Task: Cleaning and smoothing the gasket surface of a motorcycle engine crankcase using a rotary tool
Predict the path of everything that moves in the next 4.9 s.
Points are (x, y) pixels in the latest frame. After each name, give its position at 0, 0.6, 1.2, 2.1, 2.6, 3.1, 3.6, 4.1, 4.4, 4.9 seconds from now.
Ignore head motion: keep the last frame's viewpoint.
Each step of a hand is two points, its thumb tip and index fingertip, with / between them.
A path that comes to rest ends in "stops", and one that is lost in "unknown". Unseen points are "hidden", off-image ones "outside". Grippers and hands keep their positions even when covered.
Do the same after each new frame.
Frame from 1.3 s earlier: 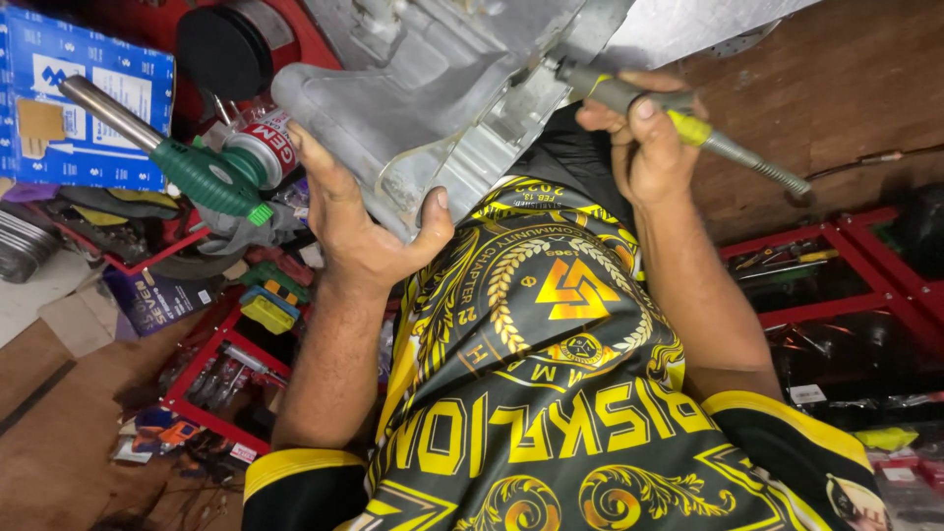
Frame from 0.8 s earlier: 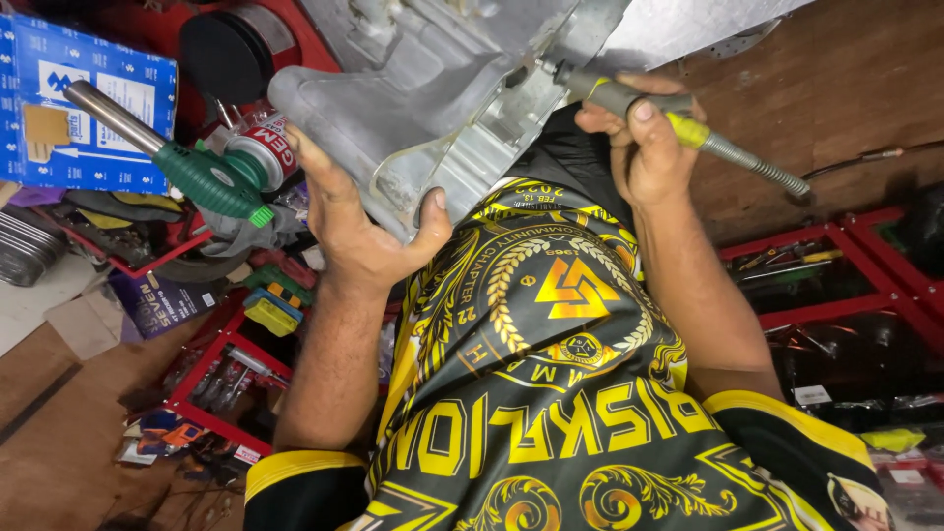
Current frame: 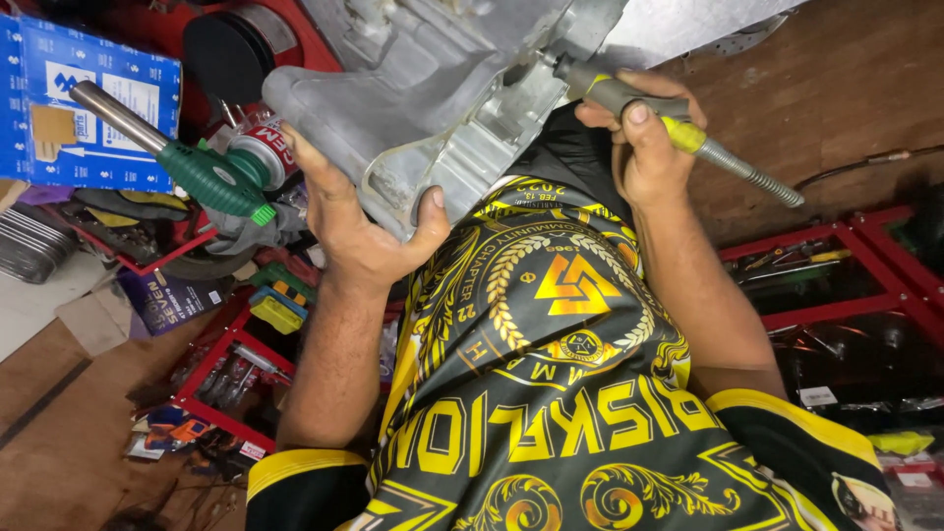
gray aluminum engine crankcase: (434, 99) (430, 95) (433, 84) (430, 78) stops
gray and yellow rotary tool with flexible shaft: (652, 117) (629, 132) (629, 129) (646, 121) (640, 108) (651, 101) (660, 71) (670, 44) (671, 66) (667, 91)
left hand: (435, 192)/(296, 145) (432, 190)/(291, 144) (434, 187)/(289, 131) stops
right hand: (625, 115)/(622, 80) (603, 129)/(602, 95) (602, 126)/(603, 90) (621, 116)/(618, 84) (613, 102)/(614, 73) (622, 89)/(614, 64) (628, 64)/(620, 37) (645, 33)/(626, 16) (643, 56)/(631, 34) (633, 84)/(625, 56)

